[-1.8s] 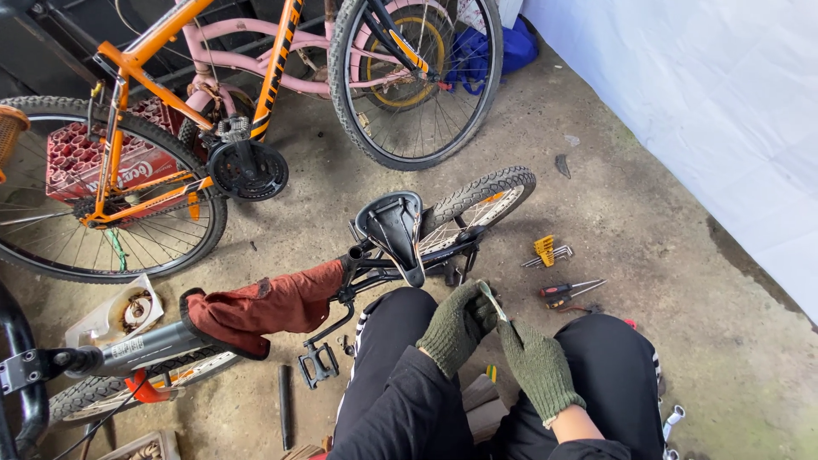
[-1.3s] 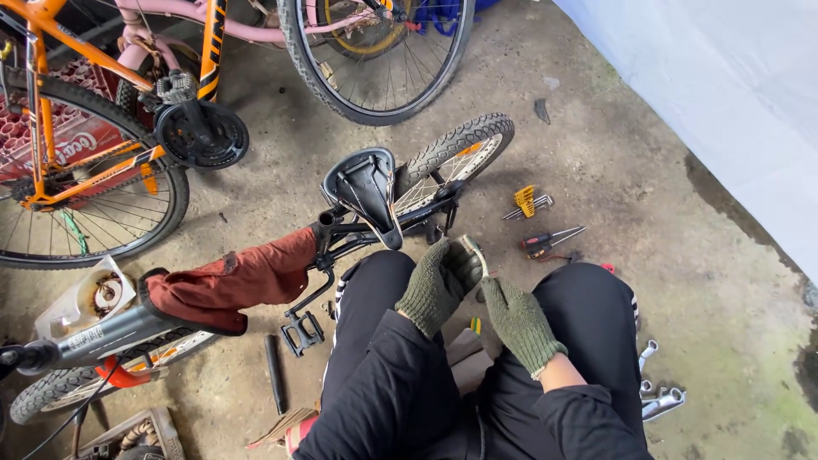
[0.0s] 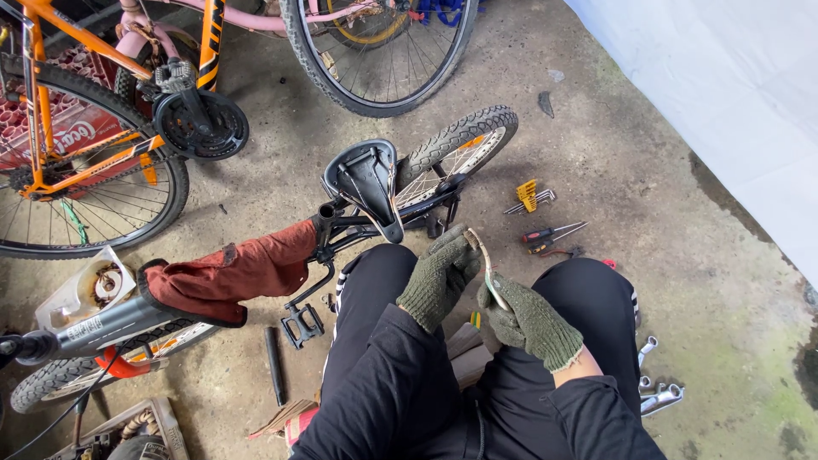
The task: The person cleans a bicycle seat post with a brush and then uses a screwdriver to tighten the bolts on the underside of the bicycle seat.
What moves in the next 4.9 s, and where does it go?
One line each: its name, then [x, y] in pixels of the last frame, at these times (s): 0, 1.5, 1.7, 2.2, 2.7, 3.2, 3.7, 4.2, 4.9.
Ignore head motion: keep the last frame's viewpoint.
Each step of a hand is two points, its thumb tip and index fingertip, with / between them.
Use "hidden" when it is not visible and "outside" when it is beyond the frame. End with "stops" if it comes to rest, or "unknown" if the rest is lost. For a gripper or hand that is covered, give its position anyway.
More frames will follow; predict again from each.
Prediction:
white and green toothbrush: [488, 268] [486, 254] [474, 262] [465, 268] [485, 260] [478, 265] [472, 267] [487, 259] [476, 250]
left hand: [462, 240]/[467, 225] [472, 241]/[471, 229] [442, 231]/[459, 219] [413, 227]/[452, 213] [411, 224]/[456, 211] [463, 249]/[492, 240] [442, 243]/[484, 242] [499, 264]/[503, 256] [485, 243]/[479, 245]
right hand: [511, 296]/[482, 316] [499, 271]/[516, 274] [476, 276]/[494, 273] [469, 290]/[479, 293] [473, 276]/[477, 284] [478, 275]/[479, 265] [471, 283]/[474, 273] [474, 282]/[493, 281] [531, 291]/[534, 295]

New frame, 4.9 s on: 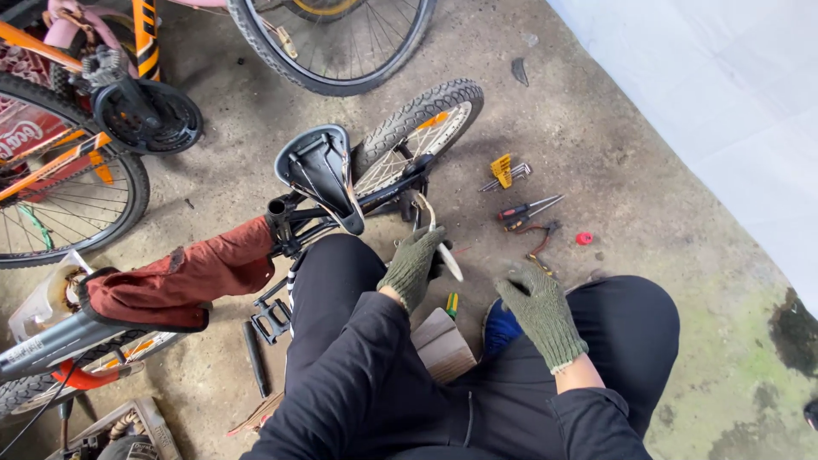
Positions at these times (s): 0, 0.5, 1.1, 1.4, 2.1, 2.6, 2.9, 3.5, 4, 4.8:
white and green toothbrush: [438, 239] [481, 252] [492, 228] stops
black bicycle seat: [320, 171] [320, 171] [320, 171] [320, 171] [321, 170] [330, 186] [409, 230] [425, 270] [418, 260] [431, 258]
left hand: [447, 231]/[444, 232] [493, 253]/[483, 247] [474, 214]/[462, 206] [389, 208]/[381, 201] [344, 200]/[355, 214] [357, 211]/[364, 220] [411, 275]/[408, 265] [434, 282]/[423, 266] [424, 274]/[409, 248] [429, 285]/[411, 246]
right hand: [494, 279]/[498, 283] [511, 269]/[518, 263] [493, 255]/[500, 253] [465, 259]/[474, 245] [455, 263]/[460, 250] [461, 258]/[466, 249] [487, 242]/[491, 242] [471, 250]/[479, 243] [474, 249]/[479, 239] [472, 260]/[490, 242]

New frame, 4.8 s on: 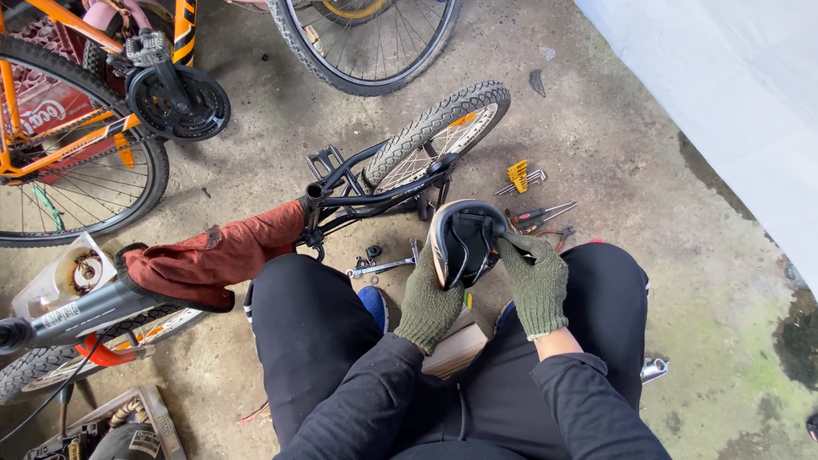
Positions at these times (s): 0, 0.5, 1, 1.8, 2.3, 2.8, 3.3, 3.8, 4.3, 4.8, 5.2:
right hand: [502, 249]/[520, 232] [502, 246]/[503, 234] [493, 249]/[504, 242] [500, 246]/[504, 242] [497, 247]/[505, 240] [488, 243]/[506, 237] [493, 247]/[505, 233] [483, 246]/[496, 236] [482, 247]/[498, 238] [493, 251]/[492, 232] [494, 252]/[494, 230]

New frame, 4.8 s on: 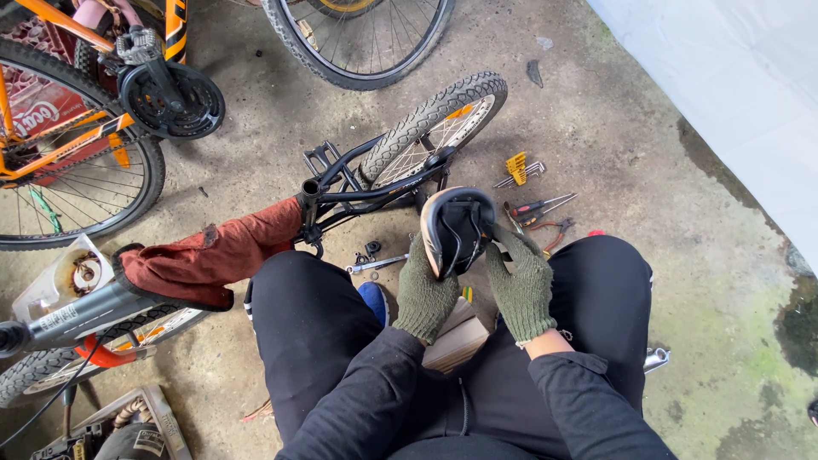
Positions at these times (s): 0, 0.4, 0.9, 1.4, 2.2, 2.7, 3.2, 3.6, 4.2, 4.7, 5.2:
black bicycle seat: [456, 233] [455, 232] [452, 234] [442, 237] [430, 231] [446, 243] [419, 240] [399, 249] [383, 247] [388, 243] [389, 244]
green and yellow screwdriver: [467, 293] [467, 293] [467, 293] [467, 293] [467, 293] [484, 268] [502, 244] [526, 224] stops
left hand: [445, 266]/[435, 223] [447, 264]/[437, 225] [459, 257]/[433, 225] [448, 260]/[424, 226] [442, 259]/[432, 232] [455, 273]/[433, 238] [425, 265]/[423, 248] [414, 273]/[399, 247] [404, 249]/[361, 237] [409, 242]/[366, 227] [410, 247]/[370, 225]
right hand: [491, 245]/[490, 226] [493, 246]/[492, 224] [477, 242]/[504, 223] [513, 228]/[516, 218] [487, 249]/[493, 248] [494, 227]/[497, 228] [502, 234]/[505, 237] [545, 203]/[576, 183] [595, 204]/[627, 188] [589, 202]/[621, 188] [587, 204]/[620, 189]

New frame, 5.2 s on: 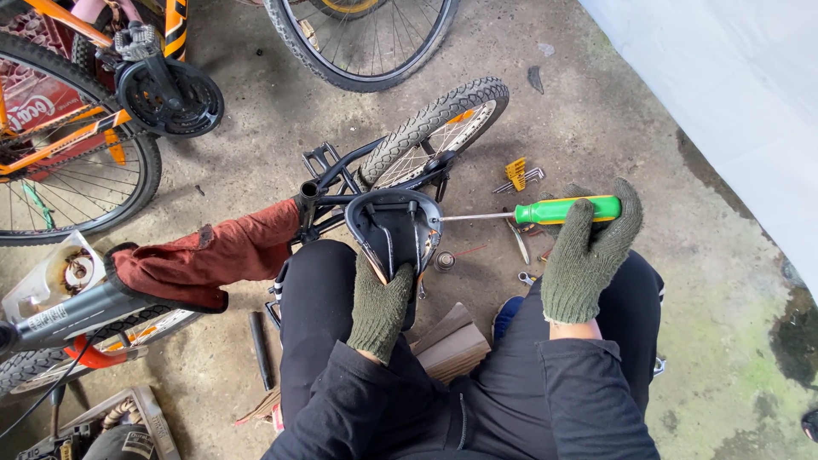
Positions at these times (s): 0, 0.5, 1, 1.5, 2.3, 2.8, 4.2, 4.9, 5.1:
black bicycle seat: [394, 238] [392, 238] [394, 238] [394, 238] [400, 239] [407, 243] [344, 265] [335, 267] [323, 267]
green and yellow screwdriver: [543, 212] [532, 213] [531, 213] [529, 216] [523, 223] [568, 256] [304, 283] [239, 298] [230, 304]
left hand: [415, 241]/[375, 219] [411, 240]/[373, 220] [411, 243]/[376, 224] [411, 244]/[373, 224] [415, 243]/[376, 223] [412, 261]/[397, 240] [338, 291]/[302, 242] [316, 299]/[295, 245] [310, 295]/[311, 266]
right hand: [595, 200]/[628, 185] [593, 200]/[626, 185] [586, 199]/[624, 184] [580, 199]/[620, 184] [579, 203]/[615, 185] [599, 200]/[620, 194] [362, 258]/[383, 242] [340, 284]/[356, 255] [333, 299]/[346, 267]

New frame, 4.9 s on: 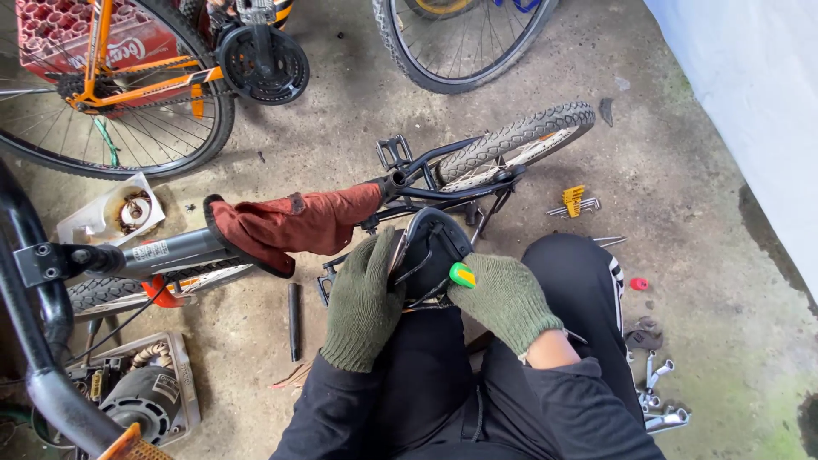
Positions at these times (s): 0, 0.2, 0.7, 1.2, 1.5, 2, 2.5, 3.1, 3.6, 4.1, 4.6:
black bicycle seat: [427, 258] [422, 257] [424, 251] [415, 253] [405, 255] [408, 252] [418, 253] stops
green and yellow screwdriver: [463, 275] [458, 278] [457, 273] [444, 272] [447, 274] [462, 299] [465, 306] [458, 284] [443, 292] [459, 286] [491, 277]
left hand: [400, 285]/[396, 230] [404, 281]/[414, 253] [406, 279]/[411, 243] [398, 283]/[404, 250] [386, 286]/[389, 246] [396, 282]/[394, 245] [384, 274]/[408, 247] [386, 273]/[410, 245] [403, 277]/[407, 250] [429, 285]/[435, 262] [430, 294]/[441, 270]
right hand: [429, 276]/[445, 250] [419, 289]/[433, 260] [422, 291]/[433, 257] [411, 292]/[414, 252] [419, 306]/[414, 264] [457, 320]/[440, 275] [460, 319]/[433, 281] [440, 301]/[440, 288] [431, 305]/[441, 288] [434, 289]/[439, 270] [457, 274]/[466, 262]

